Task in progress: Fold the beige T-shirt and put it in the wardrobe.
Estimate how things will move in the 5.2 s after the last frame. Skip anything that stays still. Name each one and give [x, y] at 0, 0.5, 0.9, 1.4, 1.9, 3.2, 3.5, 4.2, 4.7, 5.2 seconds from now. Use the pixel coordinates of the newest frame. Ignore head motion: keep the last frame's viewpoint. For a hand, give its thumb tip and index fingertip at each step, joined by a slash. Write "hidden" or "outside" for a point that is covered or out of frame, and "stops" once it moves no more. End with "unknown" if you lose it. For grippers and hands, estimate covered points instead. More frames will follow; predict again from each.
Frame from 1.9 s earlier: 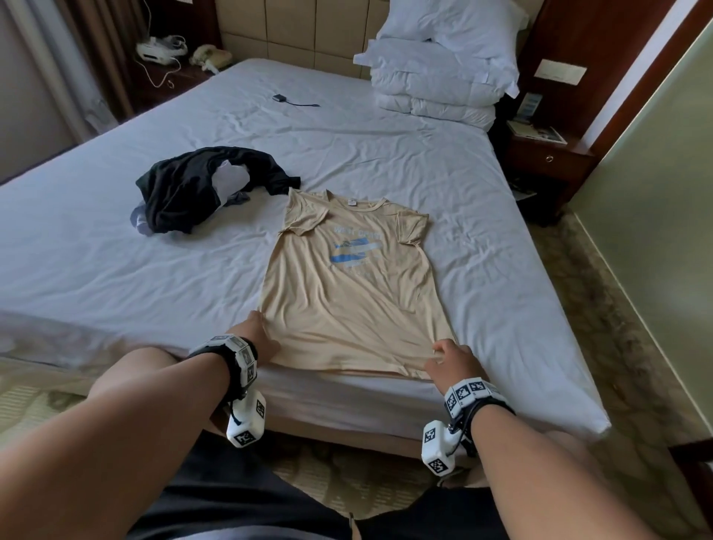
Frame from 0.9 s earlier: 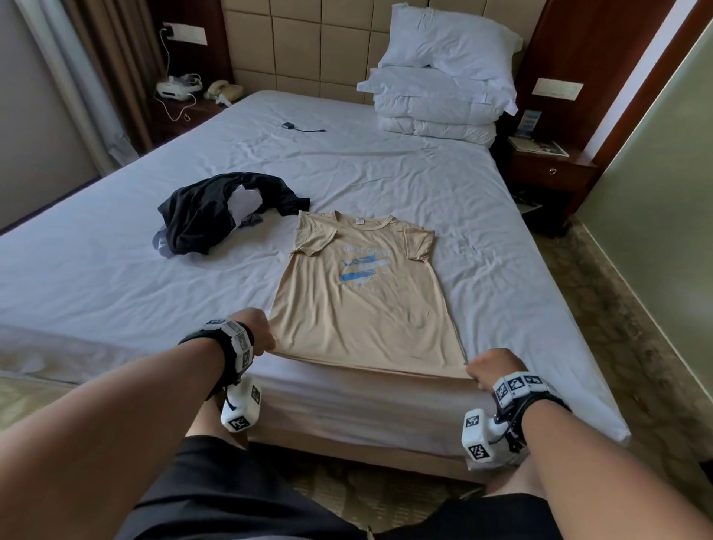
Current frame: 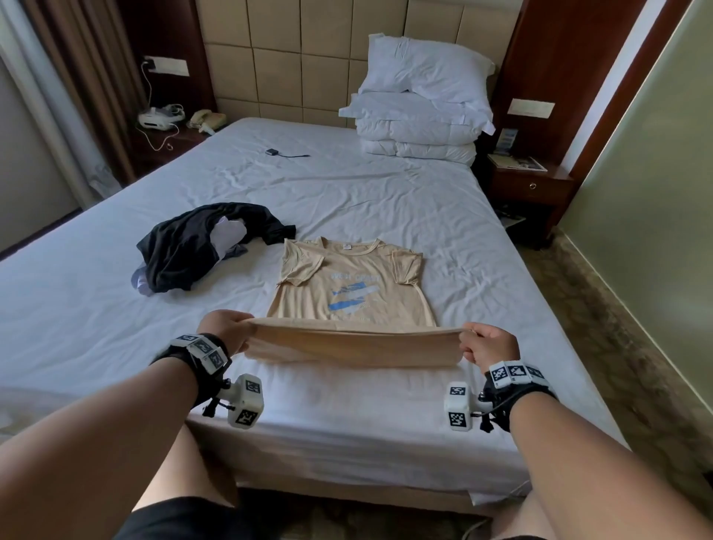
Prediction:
beige T-shirt: [353, 312] [354, 300] [355, 290] [346, 282] [346, 279] [345, 282] [352, 281] [337, 276] [341, 275] [340, 282]
left hand: [251, 329]/[258, 323] [260, 294]/[260, 293] [267, 263]/[272, 271] [271, 237]/[271, 256] [281, 230]/[280, 245] [292, 235]/[288, 244] [327, 242]/[324, 240] [439, 307]/[423, 296] [423, 292]/[422, 296] [421, 300]/[424, 300]
right hand: [464, 339]/[463, 329] [465, 297]/[458, 315] [453, 278]/[448, 292] [430, 251]/[430, 267] [418, 235]/[420, 250] [406, 242]/[417, 252] [407, 257]/[413, 262] [406, 247]/[412, 261] [405, 259]/[412, 261] [408, 252]/[418, 257]

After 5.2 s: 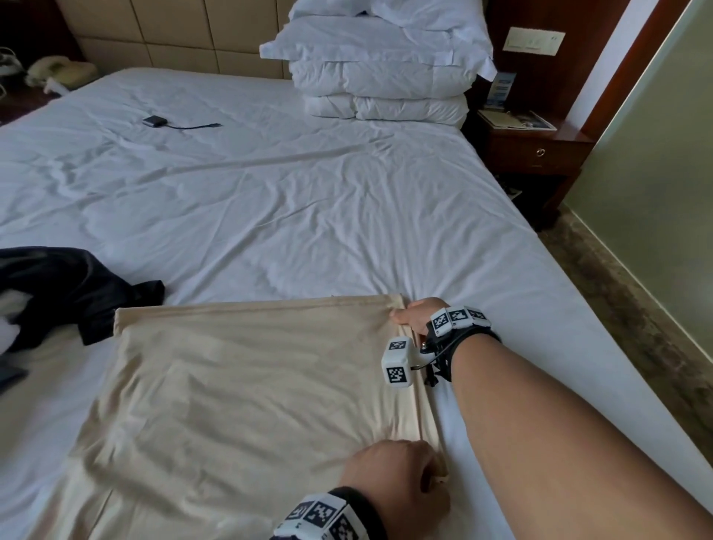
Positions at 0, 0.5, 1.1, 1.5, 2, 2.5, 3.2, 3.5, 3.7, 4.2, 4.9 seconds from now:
beige T-shirt: [256, 414] [251, 417] [206, 417] [150, 436] [123, 462] [115, 442] [135, 441] [147, 433] [152, 436] [140, 455] [151, 455]
left hand: [439, 481]/[443, 469] [436, 475]/[432, 463] [299, 510]/[285, 516] outside outside outside [59, 530]/outside [65, 533]/outside [45, 527]/outside [19, 524]/[7, 532] outside/[102, 501]
right hand: [392, 312]/[409, 312] [389, 299]/[404, 294] [329, 268]/[335, 282] [219, 283]/[229, 294] [125, 305]/[140, 320] [117, 338]/[120, 340] [205, 535]/[234, 431] [197, 490]/[258, 409] [260, 501]/[258, 419] outside/[230, 479] outside/[238, 476]

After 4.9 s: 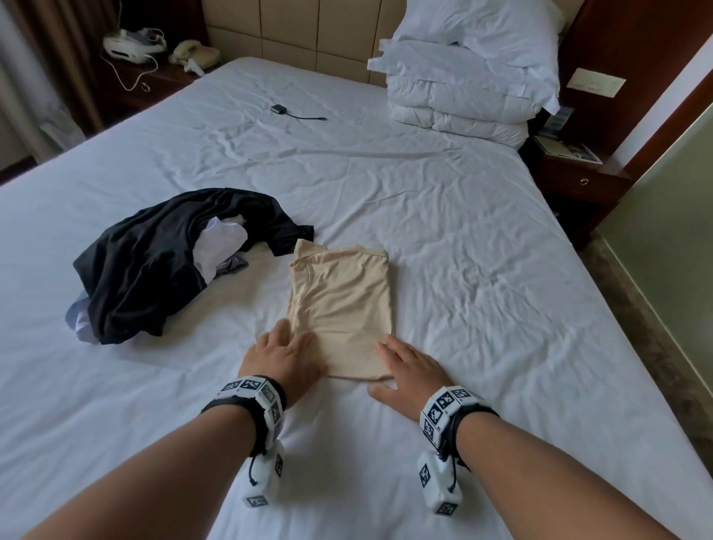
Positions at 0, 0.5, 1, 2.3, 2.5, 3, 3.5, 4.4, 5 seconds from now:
beige T-shirt: [341, 312] [342, 311] [342, 289] [344, 273] [344, 270] [341, 268] [341, 276] [344, 277] [344, 311]
left hand: [325, 363]/[312, 331] [292, 340]/[293, 338] [299, 311]/[299, 304] [308, 242]/[294, 238] [313, 252]/[313, 245] [334, 263]/[330, 250] [330, 267]/[322, 250] [316, 258]/[296, 273] [317, 293]/[305, 309]
right hand: [369, 383]/[379, 338] [394, 372]/[371, 352] [385, 313]/[387, 310] [376, 254]/[387, 270] [390, 241]/[391, 249] [332, 271]/[328, 252] [353, 275]/[360, 254] [379, 258]/[381, 280] [378, 297]/[382, 312]

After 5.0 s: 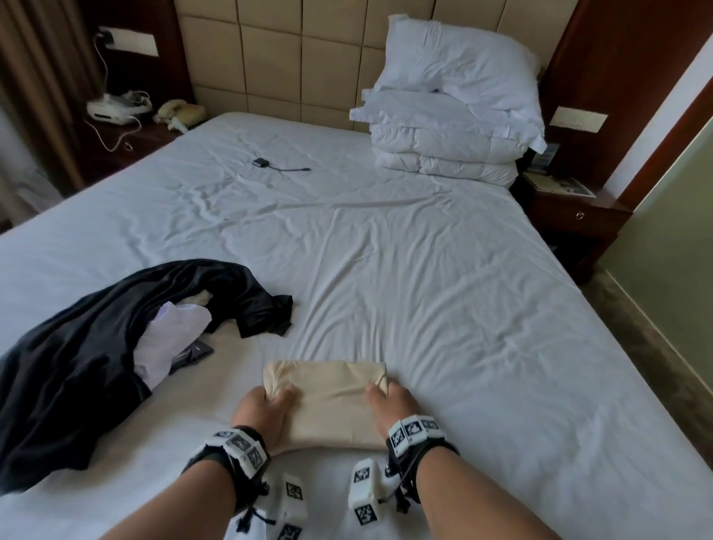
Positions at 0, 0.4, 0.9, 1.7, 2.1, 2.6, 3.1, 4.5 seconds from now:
beige T-shirt: [326, 403] [336, 475] [427, 507] [629, 317] [704, 194] hidden hidden hidden
left hand: [293, 384]/[280, 402] [304, 467]/[282, 473] [375, 465]/[348, 500] [543, 259]/[533, 256] [617, 128]/[596, 143] unknown
right hand: [368, 382]/[373, 400] [379, 460]/[395, 457] [504, 465]/[510, 495] outside outside unknown

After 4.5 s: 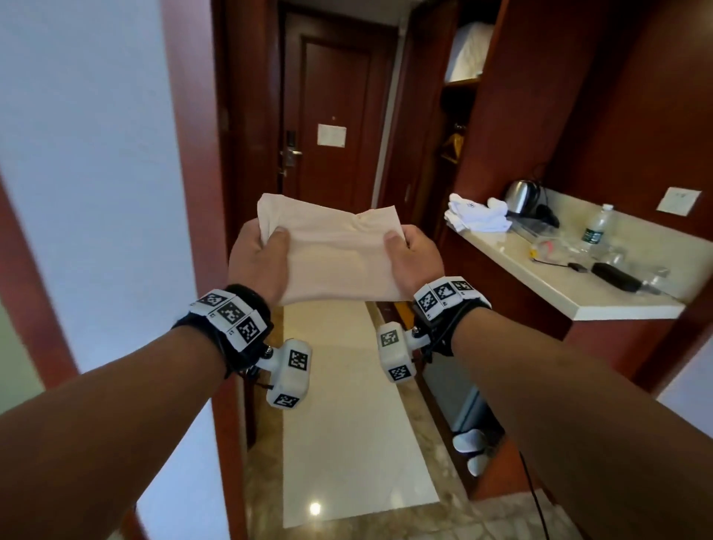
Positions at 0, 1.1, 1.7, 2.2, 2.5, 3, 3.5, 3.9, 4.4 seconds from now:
beige T-shirt: [334, 253] [396, 166] [396, 149] [412, 141] [422, 129] [440, 105] [446, 85] [460, 74] [473, 63]
left hand: [278, 225]/[275, 221] [377, 152]/[375, 154] [380, 139]/[380, 138] [398, 134]/[399, 134] [409, 121]/[410, 121] [429, 98]/[432, 97] [436, 83]/[433, 88] [449, 74]/[449, 70] [459, 71]/[460, 66]
right hand: [392, 230]/[387, 237] [421, 154]/[419, 158] [416, 141]/[414, 143] [428, 131]/[427, 133] [438, 121]/[437, 122] [454, 94]/[452, 96] [457, 75]/[458, 76] [468, 66]/[470, 68] [485, 53]/[493, 55]

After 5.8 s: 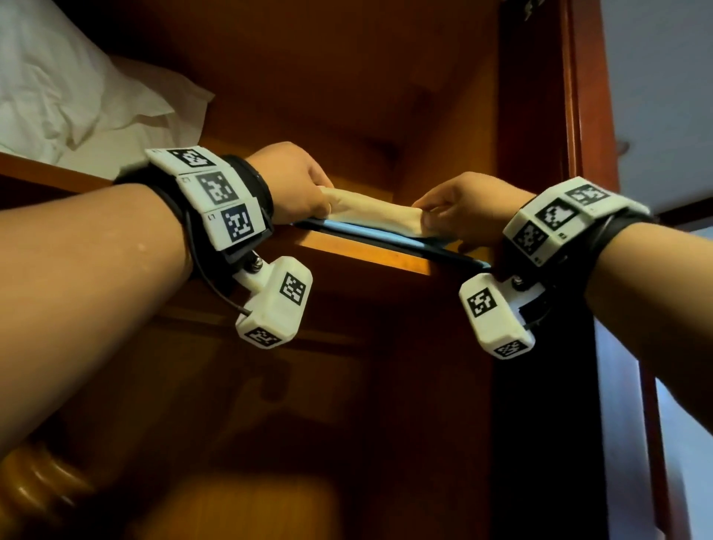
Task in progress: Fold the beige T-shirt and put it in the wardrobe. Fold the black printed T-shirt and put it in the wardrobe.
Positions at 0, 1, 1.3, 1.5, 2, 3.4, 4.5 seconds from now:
beige T-shirt: [373, 214] [362, 219] [361, 225] [363, 223] [355, 215] [497, 207] hidden
left hand: [329, 209]/[339, 201] [341, 213]/[323, 237] [339, 210]/[321, 232] [334, 211]/[314, 236] [319, 180]/[290, 216] outside unknown
right hand: [420, 220]/[405, 217] [352, 194]/[375, 231] [374, 210]/[402, 250] [387, 215]/[418, 253] [397, 210]/[428, 261] outside unknown

